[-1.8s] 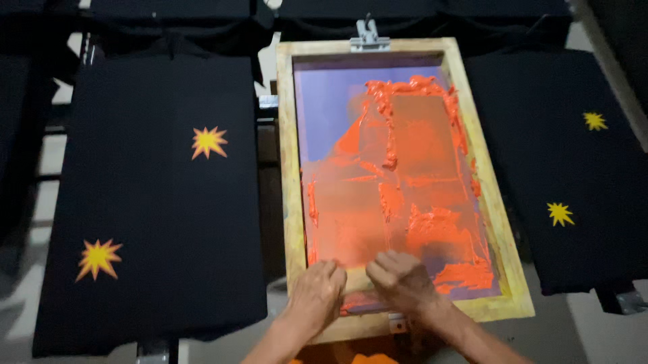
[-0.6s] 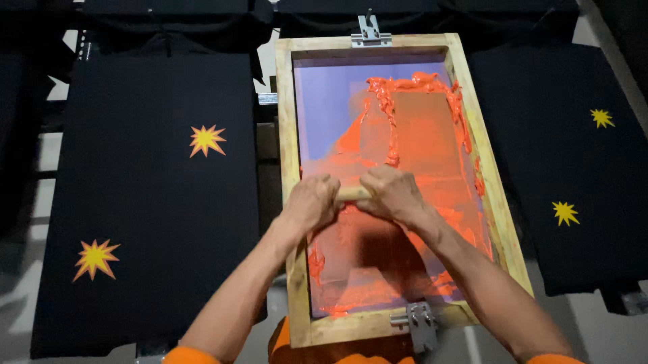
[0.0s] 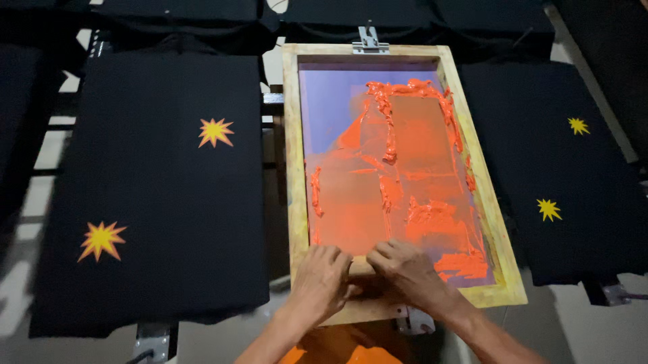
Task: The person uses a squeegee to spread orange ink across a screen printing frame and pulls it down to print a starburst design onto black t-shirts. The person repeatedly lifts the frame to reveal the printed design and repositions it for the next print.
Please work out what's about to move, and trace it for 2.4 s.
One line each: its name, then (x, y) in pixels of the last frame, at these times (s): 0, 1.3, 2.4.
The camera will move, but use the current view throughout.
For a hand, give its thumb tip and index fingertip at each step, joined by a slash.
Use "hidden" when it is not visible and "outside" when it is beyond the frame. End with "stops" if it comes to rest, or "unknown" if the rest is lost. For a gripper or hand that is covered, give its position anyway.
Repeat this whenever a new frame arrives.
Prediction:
wooden squeegee: (359, 268) (365, 283) (360, 164)
left hand: (360, 296)/(345, 274) (296, 287)/(306, 297) (293, 290)/(306, 297)
right hand: (377, 274)/(382, 272) (385, 299)/(381, 290) (370, 177)/(377, 172)

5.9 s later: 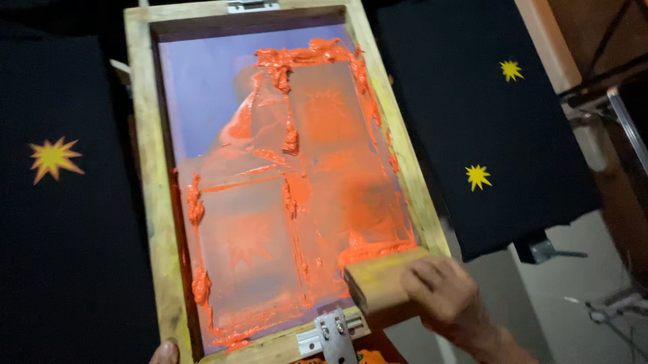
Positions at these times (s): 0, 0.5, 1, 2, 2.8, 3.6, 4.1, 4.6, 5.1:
wooden screen printing frame: hidden hidden (305, 166) (281, 171) (285, 164) (282, 165) (283, 165) (285, 158) (289, 161)
wooden squeegee: (393, 283) (397, 299) stops
right hand: (426, 303)/(405, 281) (436, 149)/(428, 145) (403, 108)/(401, 134) (396, 111)/(392, 138) (396, 109)/(400, 132) (396, 108)/(408, 131) (391, 108)/(394, 133) (395, 107)/(394, 138) (396, 112)/(395, 142)

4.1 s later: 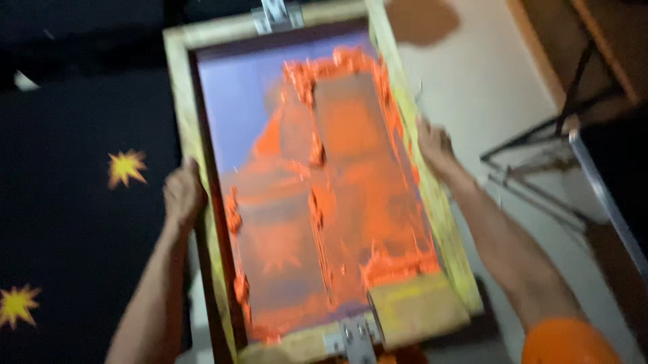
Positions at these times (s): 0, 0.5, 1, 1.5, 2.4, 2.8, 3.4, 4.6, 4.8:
wooden screen printing frame: (314, 172) (317, 164) (322, 167) (319, 170) (329, 167) (330, 173) (318, 170) (312, 172) (312, 172)
wooden squeegee: (418, 310) (418, 310) (418, 310) (418, 310) (418, 310) (418, 310) (418, 310) (418, 291) (425, 297)
left hand: (201, 167)/(188, 171) (197, 164)/(207, 183) (197, 163)/(210, 179) (196, 160)/(208, 175) (197, 161)/(210, 177) (198, 163)/(210, 180) (193, 162)/(203, 177) (206, 181)/(204, 183) (276, 251)/(276, 255)
right hand: (418, 121)/(420, 142) (421, 120)/(421, 147) (422, 123)/(421, 150) (421, 122)/(423, 150) (424, 120)/(430, 144) (424, 120)/(430, 144) (434, 131)/(440, 134) (450, 297)/(435, 289) (456, 301)/(437, 289)

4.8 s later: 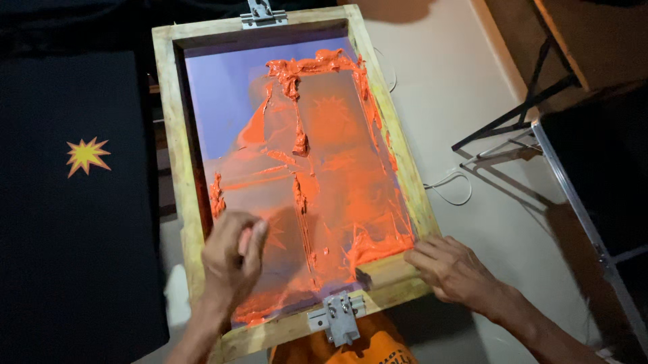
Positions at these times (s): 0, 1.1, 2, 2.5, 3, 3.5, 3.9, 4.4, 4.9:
wooden squeegee: (401, 275) (377, 174) (374, 228) (371, 222) (362, 205) (374, 207) (332, 60) (328, 79) (322, 62)
left hand: (258, 229)/(258, 234) (304, 237)/(298, 245) (282, 239)/(282, 248) (289, 249)/(290, 256) (287, 251)/(287, 258) (277, 239)/(275, 247) (263, 103)/(257, 98) (305, 104)/(310, 84) (294, 95)/(296, 72)
right hand: (430, 279)/(412, 268) (407, 189)/(393, 175) (404, 238)/(389, 227) (406, 234)/(387, 218) (398, 208)/(379, 206) (390, 207)/(375, 195) (352, 76)/(345, 59) (358, 96)/(344, 83) (340, 74)/(341, 61)

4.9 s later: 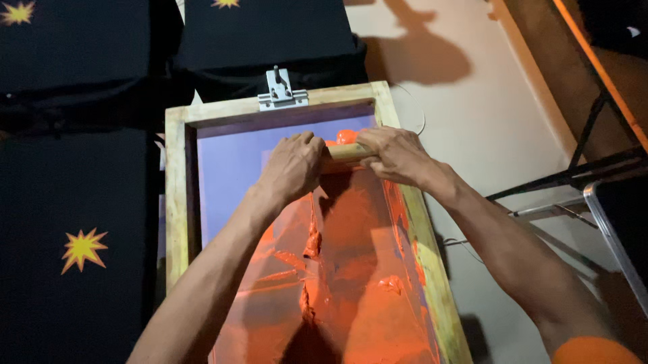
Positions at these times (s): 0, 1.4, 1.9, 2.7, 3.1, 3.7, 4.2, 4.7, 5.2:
wooden squeegee: (346, 154) (350, 157) (366, 239) (342, 154) (371, 257) (345, 150) (368, 252) (348, 162) (360, 225)
left hand: (312, 183)/(316, 160) (337, 171)/(330, 168) (349, 263)/(346, 246) (335, 173)/(326, 164) (358, 273)/(348, 266) (337, 166)/(329, 158) (360, 270)/(349, 262) (340, 181)/(329, 174) (346, 250)/(345, 235)
right hand: (365, 169)/(368, 157) (357, 177)/(366, 163) (385, 248)/(393, 244) (355, 172)/(362, 158) (383, 268)/(391, 259) (351, 167)/(361, 152) (377, 263)/(392, 252) (352, 184)/(363, 167) (377, 234)/(381, 226)

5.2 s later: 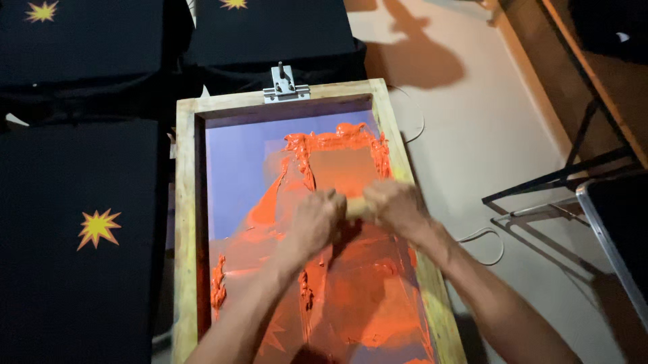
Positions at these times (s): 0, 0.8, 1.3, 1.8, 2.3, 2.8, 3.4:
wooden squeegee: (355, 207) (344, 139) (369, 250) (268, 285) (257, 293) (263, 292) (297, 306)
left hand: (341, 230)/(341, 216) (328, 166)/(326, 155) (356, 269)/(348, 258) (251, 302)/(249, 294) (241, 318)/(239, 308) (245, 319)/(243, 303) (281, 316)/(279, 305)
right hand: (371, 217)/(375, 209) (350, 158)/(360, 149) (370, 263)/(383, 252) (281, 300)/(288, 292) (285, 311)/(280, 303) (274, 305)/(279, 295) (315, 332)/(320, 330)

